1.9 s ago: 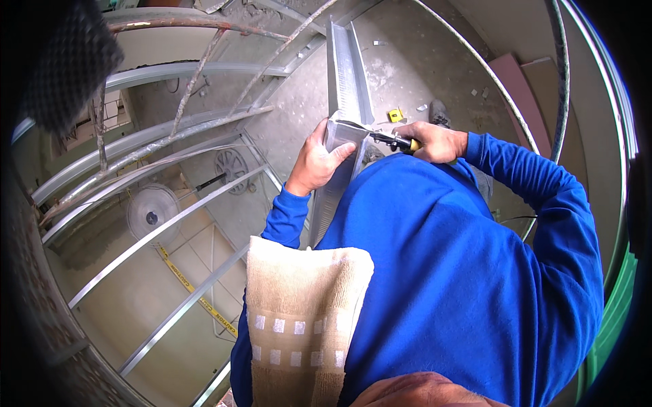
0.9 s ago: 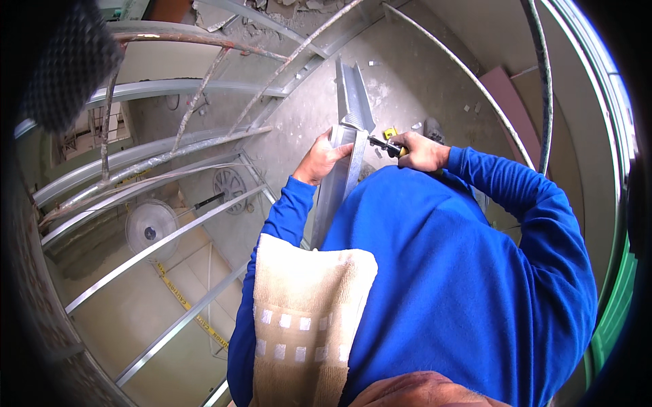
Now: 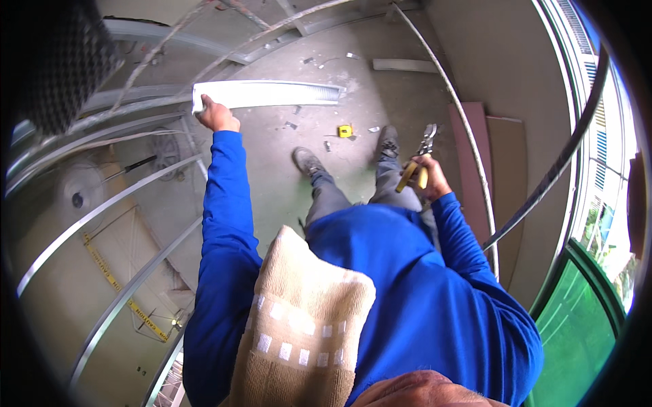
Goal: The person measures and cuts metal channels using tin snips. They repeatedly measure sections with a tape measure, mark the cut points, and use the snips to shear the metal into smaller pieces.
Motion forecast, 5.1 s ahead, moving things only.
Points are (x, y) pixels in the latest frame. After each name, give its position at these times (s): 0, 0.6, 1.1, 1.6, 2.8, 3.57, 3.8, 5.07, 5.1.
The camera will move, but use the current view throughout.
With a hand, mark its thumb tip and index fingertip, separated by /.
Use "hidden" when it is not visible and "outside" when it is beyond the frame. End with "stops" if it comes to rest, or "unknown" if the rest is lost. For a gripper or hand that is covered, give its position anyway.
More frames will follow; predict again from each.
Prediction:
yellow-handled tin snips: (423, 155) (411, 142) (418, 160) (417, 180) (437, 120) (361, 145) (363, 145) (350, 144) (350, 145)
galvanized metal channel piece: (270, 94) (338, 109) (340, 93) stops
galvanized metal channel piece: (405, 65) hidden hidden (389, 51) (206, 3) (165, 282) (137, 246) (177, 246) (178, 246)
left hand: (204, 96)/(204, 100) (293, 110)/(295, 114) (363, 81)/(362, 86) (375, 55)/(373, 56) outside (211, 65)/(217, 63) (212, 59)/(198, 72) (236, 63)/(195, 90) (237, 63)/(195, 91)
right hand: (417, 159)/(410, 159) (402, 149)/(414, 150) (410, 167)/(421, 166) (407, 185)/(415, 187) (425, 137)/(429, 122) (377, 181)/(353, 141) (382, 179)/(359, 152) (369, 183)/(352, 149) (369, 183)/(351, 149)

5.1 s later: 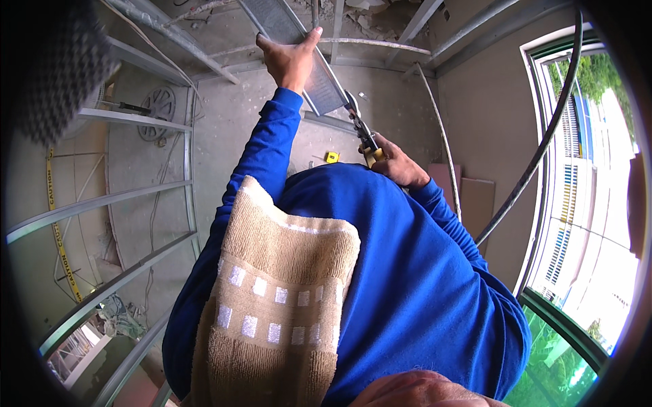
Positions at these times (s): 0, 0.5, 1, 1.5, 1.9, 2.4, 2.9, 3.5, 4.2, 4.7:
yellow-handled tin snips: (365, 133) (362, 134) (354, 131) (351, 129) (352, 129) (352, 129) (345, 124) (339, 125) (359, 137) (357, 138)
galvanized metal channel piece: (293, 46) (288, 41) (275, 23) (275, 24) (275, 24) (277, 23) (267, 22) (268, 25) (320, 31) (332, 36)
left hand: (318, 31)/(267, 35) (315, 29)/(268, 37) (289, 19)/(264, 28) (289, 18)/(258, 29) (287, 20)/(256, 31) (290, 19)/(263, 30) (292, 39)/(282, 42) (309, 49)/(280, 56) (344, 59)/(321, 52) (349, 67)/(323, 52)
right hand: (371, 168)/(362, 140) (367, 169)/(361, 142) (358, 164)/(353, 149) (357, 162)/(355, 149) (356, 161)/(355, 149) (357, 160)/(357, 149) (350, 158)/(345, 143) (341, 154)/(339, 145) (371, 170)/(357, 157) (370, 167)/(358, 157)

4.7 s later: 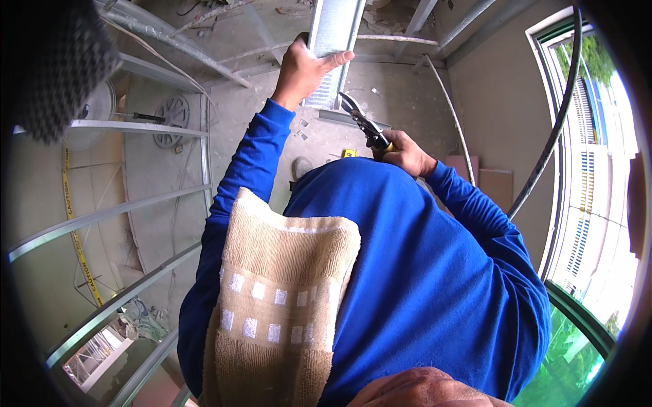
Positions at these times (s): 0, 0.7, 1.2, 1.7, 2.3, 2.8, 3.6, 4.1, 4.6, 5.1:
yellow-handled tin snips: (370, 130) (364, 139) (364, 136) (360, 136) (358, 142) (357, 140) (353, 142) stops
galvanized metal channel piece: (334, 31) (361, 48) (358, 49) (357, 56) (361, 60) (357, 59) (356, 59) (349, 59) stops
left hand: (354, 59)/(327, 47) (358, 85)/(335, 64) (354, 87)/(332, 70) (354, 89)/(331, 74) (356, 96)/(335, 81) (351, 91)/(328, 85) (349, 93)/(332, 90) (327, 74)/(325, 86) (333, 73)/(330, 92) (331, 73)/(331, 91)
right hand: (385, 159)/(372, 150) (382, 163)/(375, 157) (378, 160)/(374, 150) (378, 158)/(373, 147) (377, 162)/(370, 151) (376, 160)/(369, 150) (371, 161)/(367, 154) stops

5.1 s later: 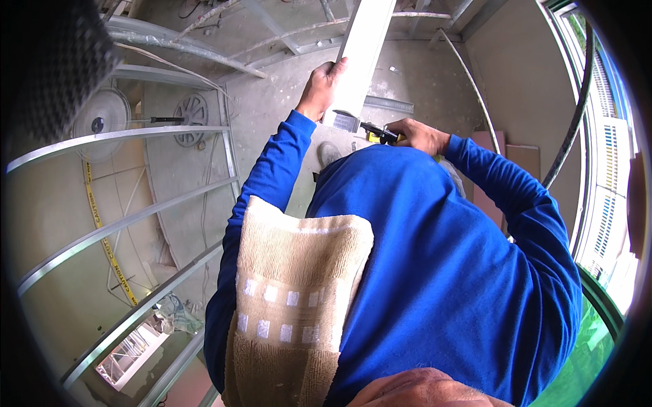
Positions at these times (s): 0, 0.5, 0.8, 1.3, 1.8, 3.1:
yellow-handled tin snips: (377, 130) (374, 131) (374, 130) (374, 130) (375, 131) (398, 127)
galvanized metal channel piece: (363, 47) (360, 45) (365, 47) (370, 49) (374, 51) (332, 46)
left hand: (343, 59)/(346, 77) (342, 56)/(347, 67) (348, 58)/(340, 71) (348, 55)/(356, 66) (350, 58)/(360, 68) (317, 64)/(328, 62)
right hand: (392, 149)/(388, 140) (390, 149)/(386, 141) (393, 151)/(386, 142) (391, 148)/(384, 139) (389, 149)/(384, 143) (433, 151)/(408, 130)

